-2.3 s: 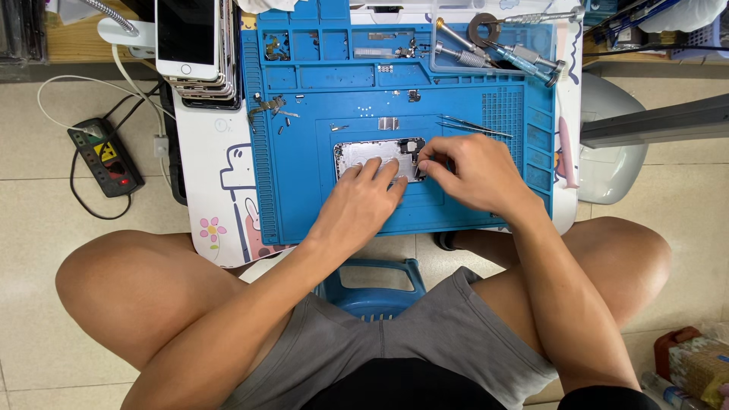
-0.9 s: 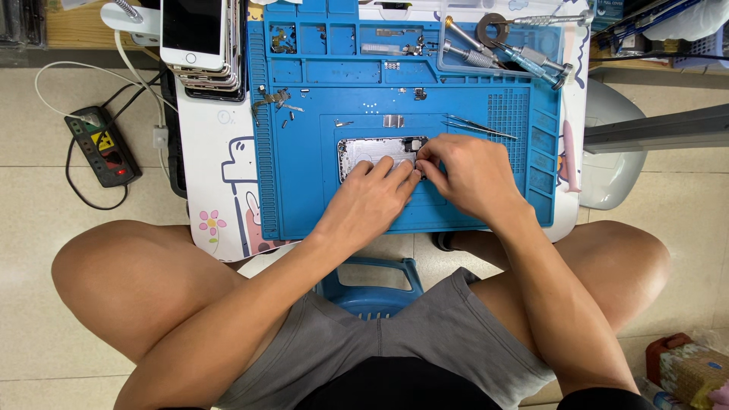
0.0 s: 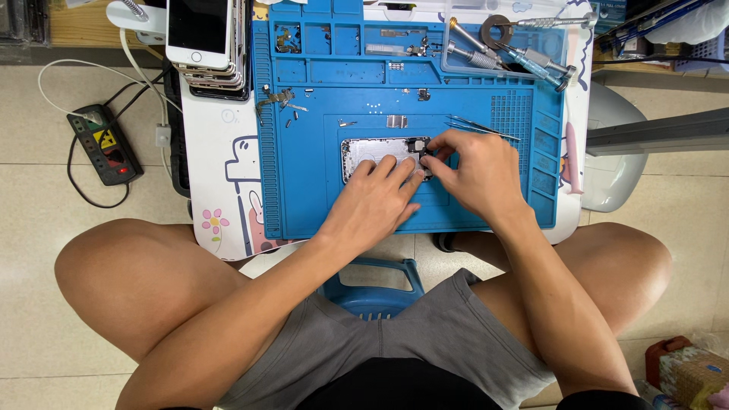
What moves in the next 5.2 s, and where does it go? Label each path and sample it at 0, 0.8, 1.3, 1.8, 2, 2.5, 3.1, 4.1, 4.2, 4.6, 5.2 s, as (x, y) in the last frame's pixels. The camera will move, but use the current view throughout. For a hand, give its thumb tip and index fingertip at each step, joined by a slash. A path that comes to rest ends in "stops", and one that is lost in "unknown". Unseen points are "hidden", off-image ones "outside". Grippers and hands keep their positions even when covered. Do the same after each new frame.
blue precision screwdriver: (532, 67) (532, 67) (532, 67) (532, 67) (532, 67) (532, 67) (538, 70) (466, 167) (454, 175) (454, 172) (441, 187)
left hand: (415, 206)/(418, 175) (411, 207)/(414, 176) (414, 202)/(413, 177) (413, 201)/(416, 176) (414, 198)/(416, 174) (419, 195)/(419, 166) (378, 157)/(393, 153) (349, 187)/(346, 199) (350, 187)/(346, 201) (346, 184)/(349, 205) (348, 186)/(353, 208)
right hand: (431, 157)/(432, 148) (431, 162)/(433, 157) (429, 162)/(434, 155) (432, 159)/(433, 155) (468, 118)/(464, 116) (570, 74)/(572, 69) (544, 88)/(557, 72) (462, 163)/(458, 157) (452, 174)/(450, 169) (449, 173)/(445, 168) (431, 190)/(427, 188)

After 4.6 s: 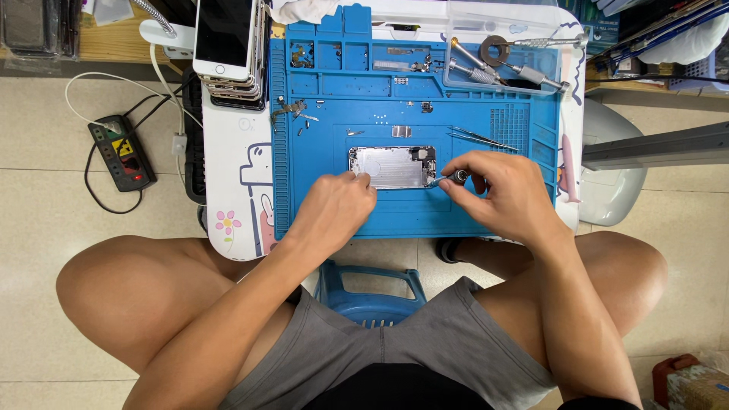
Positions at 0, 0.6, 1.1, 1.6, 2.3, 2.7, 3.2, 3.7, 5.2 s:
blue precision screwdriver: (453, 177) (441, 191) (468, 169) (489, 169) stops
left hand: (352, 190)/(354, 210) (354, 193)/(358, 213) (395, 179)/(392, 183) (409, 165)/(418, 165) (415, 170)/(422, 171) (416, 171)/(421, 174) (415, 173)/(420, 174) (416, 174)/(422, 173) (418, 172)/(429, 167)
right hand: (449, 178)/(445, 173) (432, 195)/(429, 193) (443, 171)/(435, 169) (457, 165)/(458, 158) (452, 174)/(456, 167) stops

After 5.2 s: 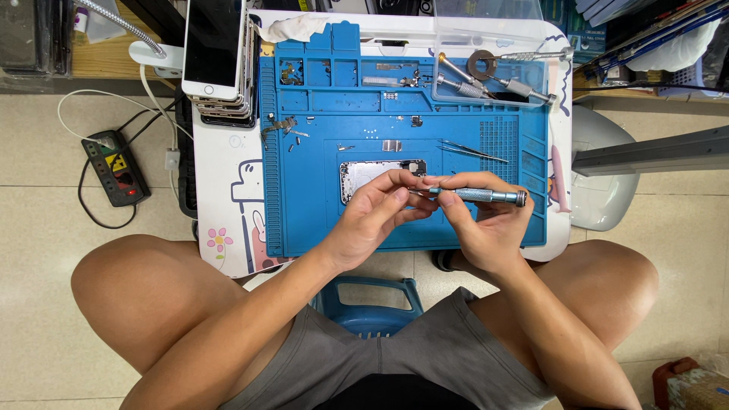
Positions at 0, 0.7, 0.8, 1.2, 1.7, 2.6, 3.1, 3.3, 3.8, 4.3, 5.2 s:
blue precision screwdriver: (474, 195) (474, 194) (474, 194) (473, 194) (503, 182) (451, 181) (448, 182) (447, 181) (447, 181) (446, 181) (440, 179)
left hand: (406, 190)/(418, 184) (403, 188)/(413, 185) (404, 188)/(413, 186) (404, 187)/(412, 187) (408, 201)/(407, 201) (420, 235)/(415, 191) (416, 234)/(415, 190) stops
right hand: (438, 191)/(441, 185) (436, 190)/(441, 183) (434, 190)/(439, 183) (435, 189)/(440, 182) (468, 174)/(467, 174) (428, 177)/(431, 179) (427, 178)/(430, 180) (426, 177)/(428, 180) (427, 177)/(430, 178) (425, 179)/(427, 178) (421, 176)/(424, 166)

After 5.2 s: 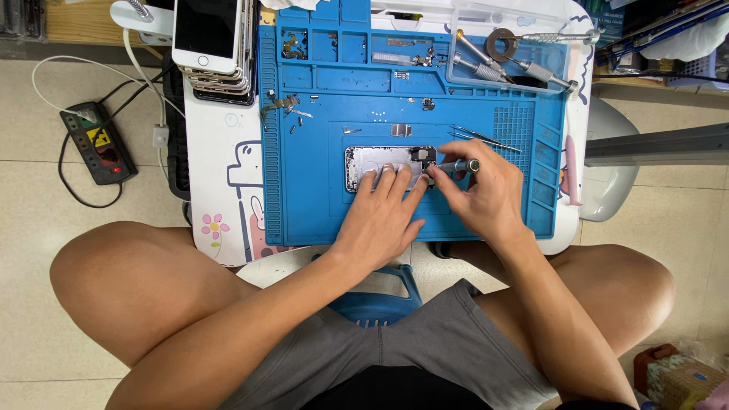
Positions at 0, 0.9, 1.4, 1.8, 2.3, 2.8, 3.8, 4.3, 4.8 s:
blue precision screwdriver: (454, 166) (451, 161) (455, 161) (475, 166) (453, 166) (450, 168) (473, 157) (468, 154) (461, 165)
right hand: (434, 163)/(438, 152) (444, 150)/(439, 144) (445, 150)/(442, 145) (460, 152)/(457, 141) (449, 161)/(448, 154) (448, 168)/(439, 156) (463, 148)/(454, 142) (454, 144)/(450, 143) (443, 165)/(446, 151)

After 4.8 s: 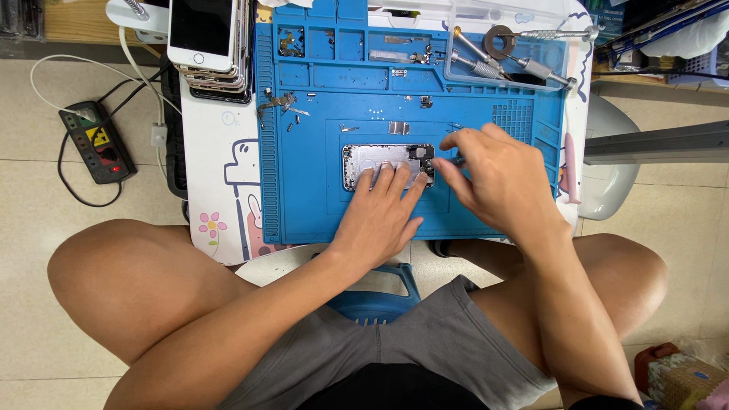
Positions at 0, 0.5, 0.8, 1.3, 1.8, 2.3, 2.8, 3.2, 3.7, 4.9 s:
blue precision screwdriver: (458, 162) (458, 173) (452, 172) (448, 156) (460, 153) (487, 157) (478, 162) (473, 162) (531, 114) (548, 58)
right hand: (440, 162)/(443, 148) (446, 172)/(467, 171) (453, 178)/(452, 163) (441, 163)/(436, 152) (447, 155)/(444, 140) (466, 154)/(478, 141) (455, 158)/(462, 159) (451, 158)/(460, 160) (524, 112)/(529, 111) (556, 83)/(562, 85)

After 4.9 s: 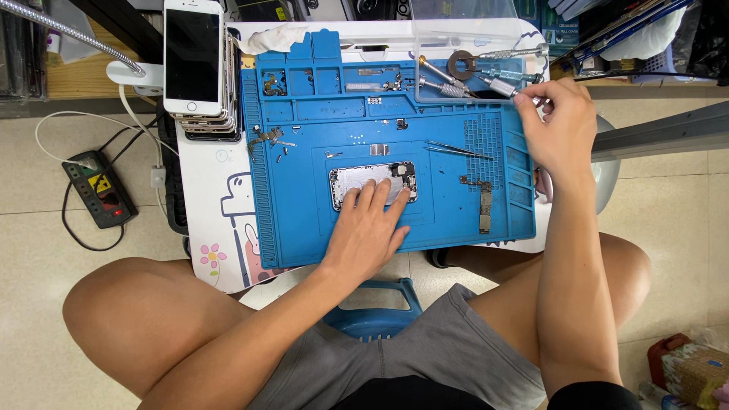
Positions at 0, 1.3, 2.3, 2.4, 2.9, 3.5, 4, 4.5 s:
silver precision screwdriver: (506, 89) (428, 177) (420, 183) (419, 183) (412, 175) stops
right hand: (517, 97)/(523, 98) (431, 170)/(438, 171) (428, 173)/(422, 160) (427, 171)/(418, 163) (412, 163)/(410, 163) (414, 164)/(410, 165) stops

